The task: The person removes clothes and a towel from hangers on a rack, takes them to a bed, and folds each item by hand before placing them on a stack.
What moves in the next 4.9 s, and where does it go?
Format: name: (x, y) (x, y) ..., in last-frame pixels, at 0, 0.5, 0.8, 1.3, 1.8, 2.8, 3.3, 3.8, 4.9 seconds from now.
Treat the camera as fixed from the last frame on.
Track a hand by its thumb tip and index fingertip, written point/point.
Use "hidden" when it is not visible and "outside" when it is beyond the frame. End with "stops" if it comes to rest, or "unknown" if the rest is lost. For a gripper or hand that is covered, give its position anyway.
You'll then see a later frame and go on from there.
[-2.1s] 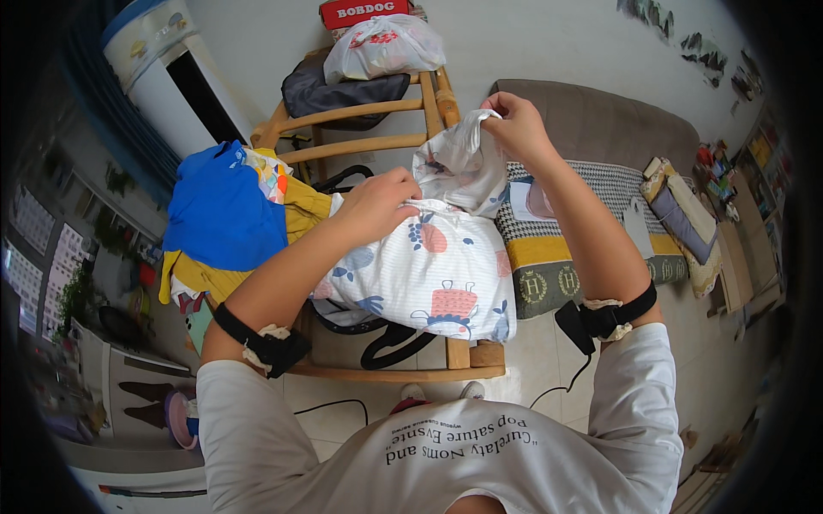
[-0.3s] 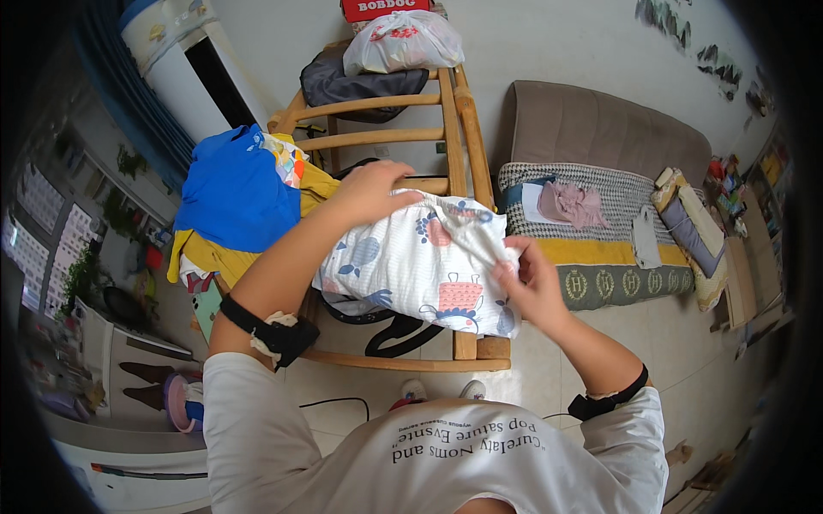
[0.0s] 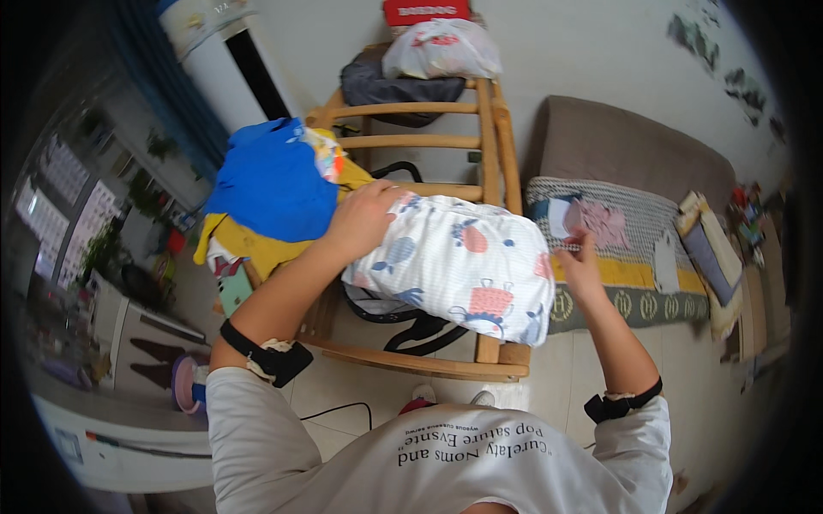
blue T-shirt with red flag patch: (270, 182) (270, 182) (274, 172) (174, 142) (111, 351) (282, 422) (343, 468) (397, 465) (359, 444)
left hand: (392, 216)/(403, 194) (325, 208)/(322, 182) (288, 204)/(285, 197) (80, 136)/(79, 139) unknown
right hand: (553, 248)/(567, 227) (468, 262)/(464, 230) (471, 259)/(462, 215) (275, 244)/(271, 201) (148, 321)/(117, 258) (240, 457)/(230, 457) (323, 486)/(300, 464) (312, 495)/(319, 492) (570, 389)/(564, 381)

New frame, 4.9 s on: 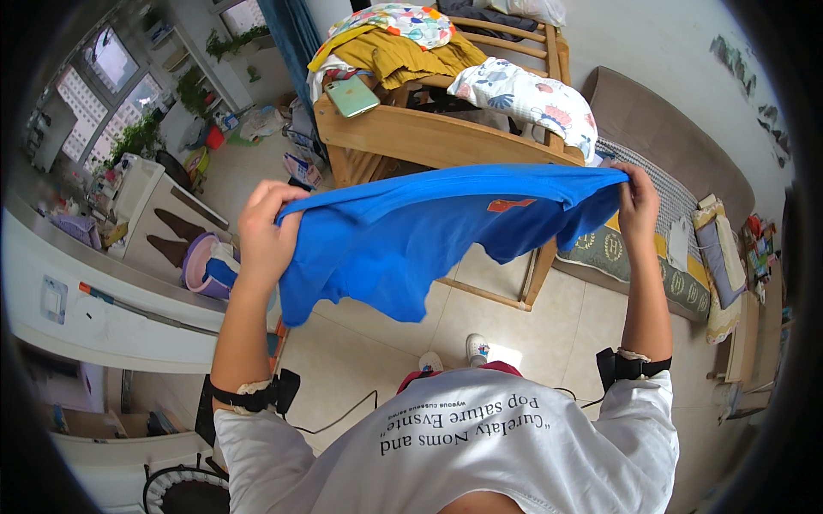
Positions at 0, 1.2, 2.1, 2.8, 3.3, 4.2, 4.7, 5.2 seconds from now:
blue T-shirt with red flag patch: (431, 229) (523, 259) (499, 266) (458, 367) (465, 294) (461, 374) (462, 357) (460, 352)
left hand: (301, 209)/(306, 196) (431, 175)/(425, 166) (371, 230)/(381, 227) (346, 353)/(343, 345) (325, 293)/(324, 282) (363, 377)/(368, 377) (366, 389)/(370, 384) (354, 334)/(357, 328)
right hand: (618, 184)/(614, 171) (510, 270)/(507, 222) (524, 260)/(493, 258) (554, 320)/(538, 329) (594, 260)/(586, 269) (557, 383)/(553, 384) (565, 385)/(571, 378) (575, 364)/(577, 361)

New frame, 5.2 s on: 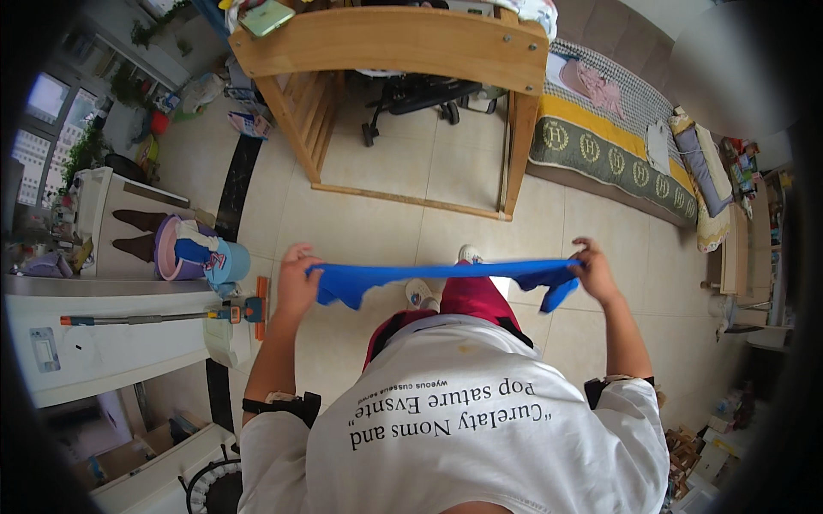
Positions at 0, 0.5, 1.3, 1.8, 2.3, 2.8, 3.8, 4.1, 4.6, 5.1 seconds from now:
blue T-shirt with red flag patch: (440, 272) (422, 156) (429, 223) (407, 177) (429, 210) (471, 187) outside outside stops
bright yellow garment: outside outside outside outside outside outside outside outside outside (166, 13)
left hand: (319, 274)/(320, 267) (216, 98)/(229, 104) (403, 145)/(410, 132) (308, 152)/(305, 123) (429, 140)/(429, 132) (341, 131)/(347, 126) (350, 53)/(371, 40) outside outside unknown
right hand: (572, 272)/(574, 268) (613, 81)/(595, 92) (502, 182)/(505, 144) (510, 158)/(522, 132) (501, 186)/(502, 165) (560, 202)/(561, 191) (563, 61)/(546, 38) (489, 6)/outside (477, 4)/outside (260, 7)/outside

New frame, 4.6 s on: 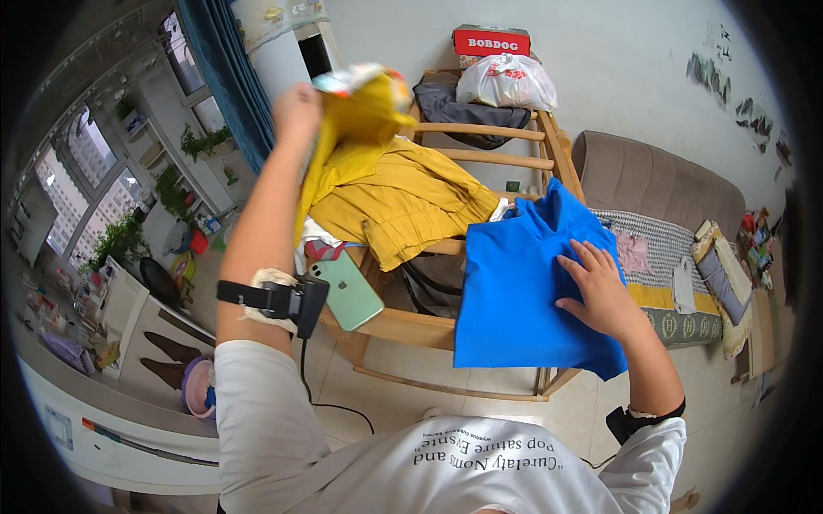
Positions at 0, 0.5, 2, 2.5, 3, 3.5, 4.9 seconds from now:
white shirt with multicolored dots: (354, 80) (175, 182) (225, 376) (338, 450) (468, 427) (436, 416) (400, 469)
bright yellow garment: (350, 135) (234, 294) (326, 207) (352, 209) stops
left hand: (312, 96)/(312, 99) (116, 202)/(115, 191) (176, 320)/(181, 308) (286, 394)/(283, 387) (350, 407)/(359, 395) (327, 393)/(322, 389) (400, 508)/(409, 483)
right hand: (563, 303)/(563, 258) (375, 376)/(350, 289) (329, 182)/(326, 125) (329, 389)/(327, 390) (505, 426)/(490, 401) (564, 325)/(542, 322) (447, 442)/(451, 437)

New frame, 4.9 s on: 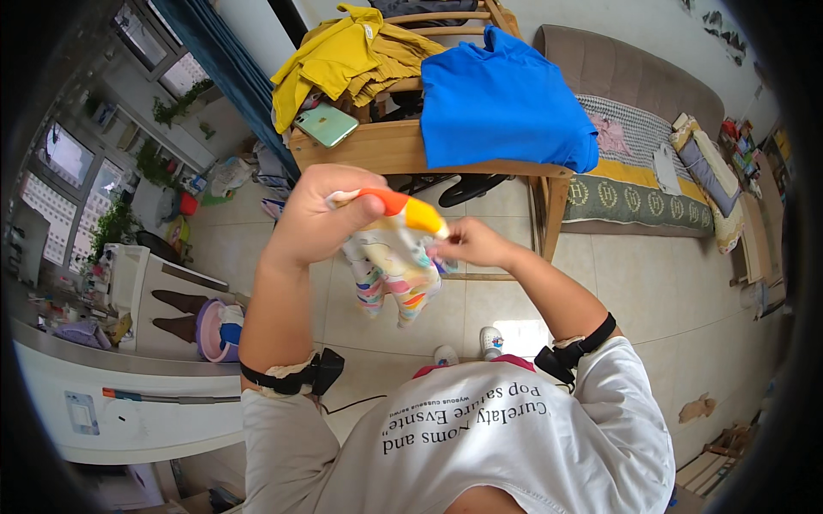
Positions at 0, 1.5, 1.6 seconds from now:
white shirt with multicolored dots: (392, 257) (483, 128) (484, 112)
left hand: (380, 207)/(390, 206) outside outside
right hand: (440, 249)/(443, 248) outside outside

